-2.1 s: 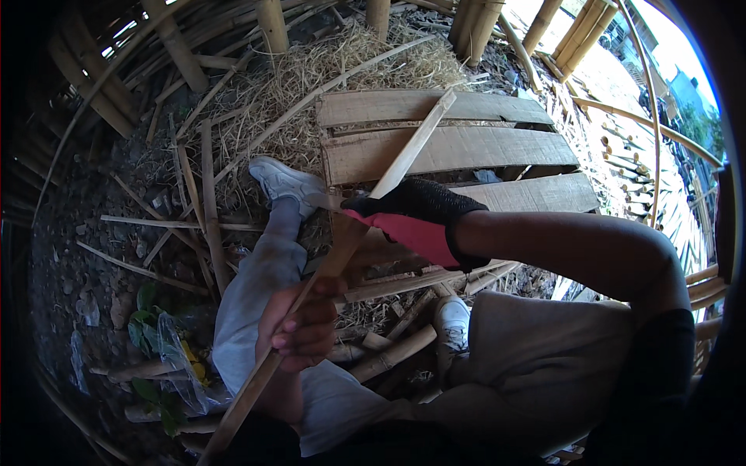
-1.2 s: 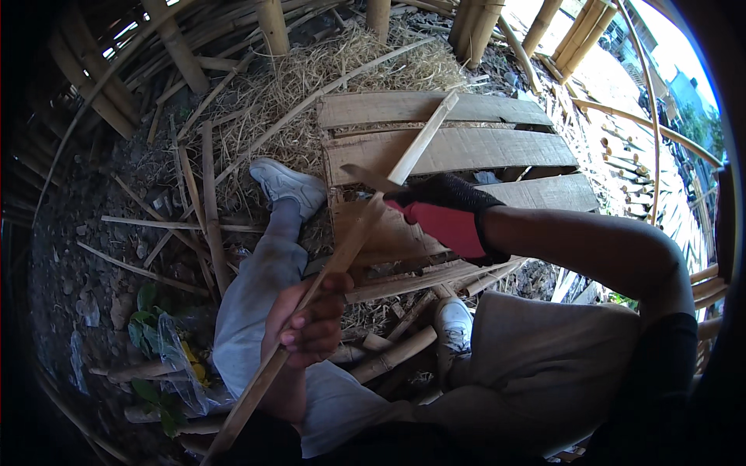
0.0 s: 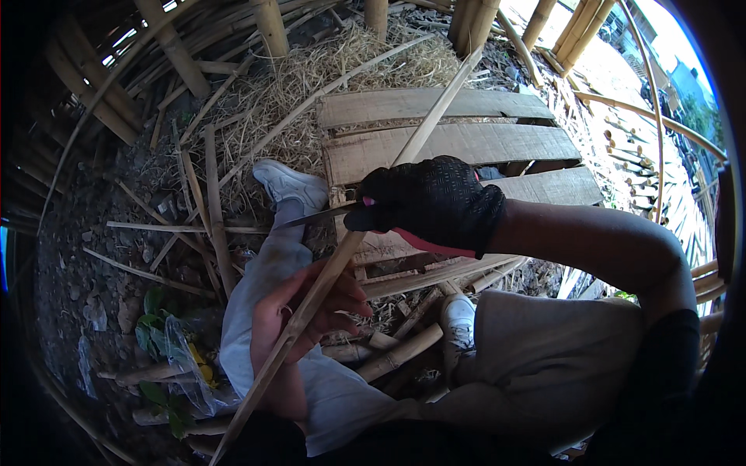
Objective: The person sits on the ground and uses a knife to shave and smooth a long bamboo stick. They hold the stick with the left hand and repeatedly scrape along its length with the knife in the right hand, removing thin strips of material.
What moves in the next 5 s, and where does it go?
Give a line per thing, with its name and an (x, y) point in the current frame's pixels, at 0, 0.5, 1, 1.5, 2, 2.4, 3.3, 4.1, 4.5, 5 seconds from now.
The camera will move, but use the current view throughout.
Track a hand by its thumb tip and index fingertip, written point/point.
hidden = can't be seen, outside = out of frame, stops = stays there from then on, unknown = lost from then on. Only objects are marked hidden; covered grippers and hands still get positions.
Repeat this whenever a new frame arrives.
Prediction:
long bamboo strip: (345, 253) (365, 208) (374, 204) (365, 218) (358, 231) (361, 230) (361, 237) (359, 240) (360, 242) (362, 246)
knife: (329, 213) (394, 91) (401, 83) (434, 77) (404, 140) (405, 130) (389, 153) (375, 168) (380, 157) (376, 199)
left hand: (296, 264)/(344, 258) (294, 274)/(337, 290) (278, 259)/(298, 238) (315, 263)/(329, 283) (307, 279)/(313, 299) (316, 279)/(316, 294) (320, 285)/(318, 295) (320, 282)/(322, 289) (325, 283)/(326, 293) (322, 288)/(323, 302)
right hand: (364, 228)/(371, 207) (419, 110)/(426, 103) (426, 101)/(429, 96) (458, 96)/(460, 107) (422, 149)/(441, 170) (414, 142)/(436, 164) (394, 149)/(422, 182) (382, 174)/(416, 205) (387, 173)/(410, 203) (419, 207)/(415, 203)

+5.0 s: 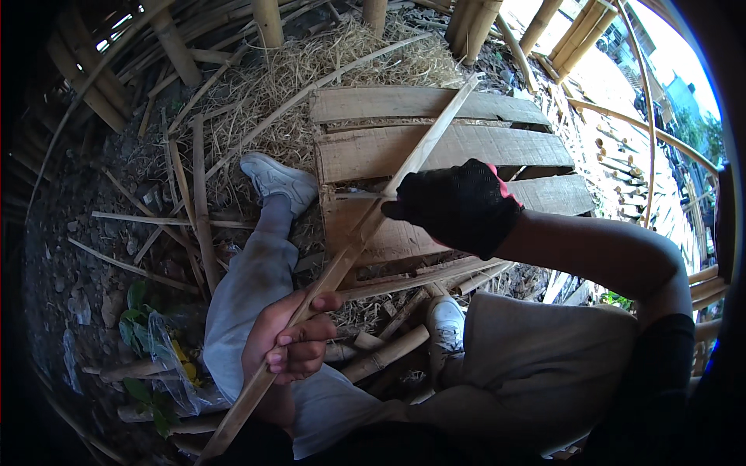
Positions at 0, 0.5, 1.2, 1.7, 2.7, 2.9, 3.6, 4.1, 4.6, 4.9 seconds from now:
long bamboo strip: (356, 243) (363, 242) (363, 235) (370, 237) (366, 246) (371, 247) (374, 247) (371, 244) (363, 239) (367, 239)
knife: (371, 196) (377, 195) (421, 135) (395, 155) (342, 270) (379, 209) (376, 228) (430, 154) (402, 157) (419, 152)
left hand: (312, 285)/(313, 301) (311, 289)/(314, 305) (311, 280)/(315, 297) (312, 278)/(324, 307) (321, 284)/(349, 299) (326, 281)/(353, 296) (326, 286)/(350, 303) (320, 284)/(341, 294) (321, 287)/(325, 289) (324, 287)/(323, 291)
right hand: (414, 205)/(410, 202) (422, 203)/(424, 192) (440, 146)/(431, 141) (415, 172)/(417, 158) (381, 276)/(395, 262) (404, 226)/(422, 215) (413, 235)/(424, 226) (446, 163)/(452, 157) (420, 170)/(417, 164) (438, 166)/(434, 154)

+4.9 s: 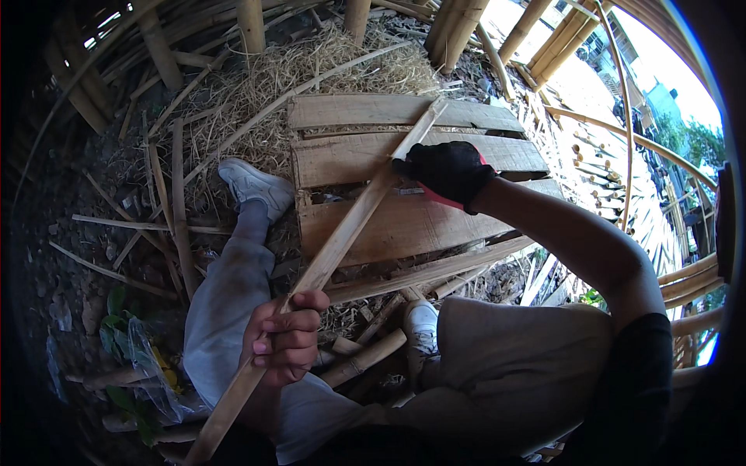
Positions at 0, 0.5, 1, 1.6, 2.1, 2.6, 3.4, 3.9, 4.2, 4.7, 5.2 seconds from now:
long bamboo strip: (336, 248) (336, 248) (339, 249) (354, 256) (348, 254) (330, 253) (337, 247) (345, 243) (342, 247) (349, 245) (369, 272)
knife: (386, 162) (400, 147) (349, 204) (362, 203) (362, 231) (342, 233) (385, 178) (407, 144) (398, 144) (394, 115) (371, 248)
left hand: (296, 296)/(295, 299) (298, 297)/(293, 305) (290, 289)/(299, 308) (305, 292)/(320, 324) (297, 288)/(311, 314) (288, 291)/(292, 305) (299, 293)/(300, 304) (299, 292)/(300, 303) (300, 296)/(295, 307) (299, 293)/(304, 308) (317, 302)/(340, 324)
right hand: (405, 175)/(401, 164) (405, 164)/(417, 165) (360, 217)/(377, 220) (393, 198)/(385, 170) (387, 208)/(397, 207) (385, 229)/(370, 199) (405, 166)/(423, 177) (427, 129)/(446, 159) (413, 130)/(434, 161) (396, 141)/(422, 147) (408, 240)/(416, 224)

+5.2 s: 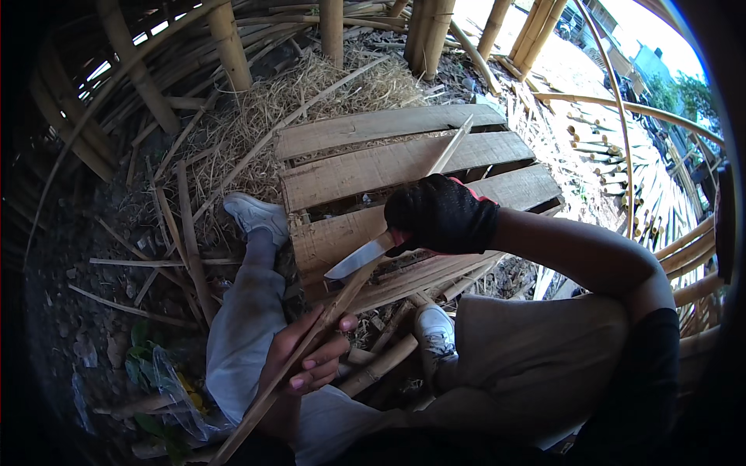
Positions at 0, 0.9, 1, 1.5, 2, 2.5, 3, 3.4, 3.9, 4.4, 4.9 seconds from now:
long bamboo strip: (360, 277) (409, 253) (400, 255) (365, 233) (358, 229) (359, 237) (355, 243) (360, 242) (357, 241) (356, 244) (366, 240)
knife: (362, 256) (494, 125) (482, 127) (380, 154) (382, 150) (365, 171) (348, 202) (370, 174) (354, 191) (353, 191) (328, 283)
left hand: (316, 309)/(337, 327) (308, 329)/(325, 353) (313, 329)/(327, 349) (318, 302)/(337, 326) (309, 300)/(317, 323) (311, 300)/(317, 325) (313, 300)/(319, 320) (317, 301)/(321, 321) (318, 299)/(322, 316) (318, 305)/(319, 316) (321, 303)/(344, 331)
right hand: (396, 245)/(402, 230) (504, 138)/(511, 127) (498, 139)/(508, 129) (408, 169)/(411, 175) (397, 168)/(413, 191) (380, 170)/(417, 193) (369, 191)/(399, 219) (378, 188)/(409, 214) (370, 194)/(399, 225) (374, 195)/(401, 222) (368, 295)/(366, 282)

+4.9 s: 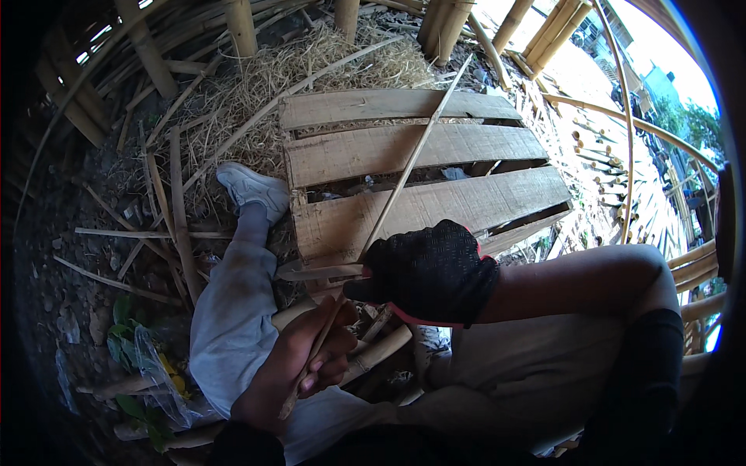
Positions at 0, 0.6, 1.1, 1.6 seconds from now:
long bamboo strip: (377, 226) (390, 229) (398, 220) (387, 219)
knife: (330, 271) (343, 323) (363, 274) (363, 237)
left hand: (322, 293)/(345, 326) (355, 315)/(381, 333) (347, 311)/(370, 332) (342, 312)/(353, 325)
right hand: (374, 287)/(372, 272) (390, 308)/(362, 278) (395, 242)/(421, 261) (395, 213)/(420, 234)

